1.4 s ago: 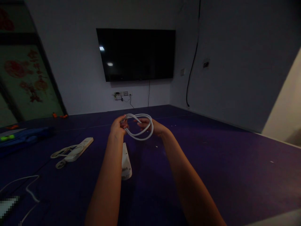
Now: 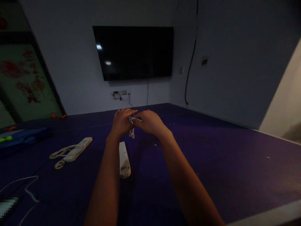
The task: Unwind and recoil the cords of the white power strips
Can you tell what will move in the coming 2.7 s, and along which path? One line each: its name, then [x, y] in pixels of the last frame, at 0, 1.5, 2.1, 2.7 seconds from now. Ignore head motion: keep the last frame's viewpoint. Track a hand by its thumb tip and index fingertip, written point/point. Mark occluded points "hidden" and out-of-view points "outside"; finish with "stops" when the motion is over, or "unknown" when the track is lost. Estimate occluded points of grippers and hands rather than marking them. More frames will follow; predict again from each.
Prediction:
white power strip with cord: [124, 158] [124, 158] [123, 164] [123, 163]
left hand: [134, 124]/[137, 112] [110, 138]/[116, 130] [114, 133]/[114, 128] [129, 148]/[121, 141]
right hand: [134, 120]/[134, 122] [132, 149]/[126, 148] [111, 164]/[112, 163] unknown

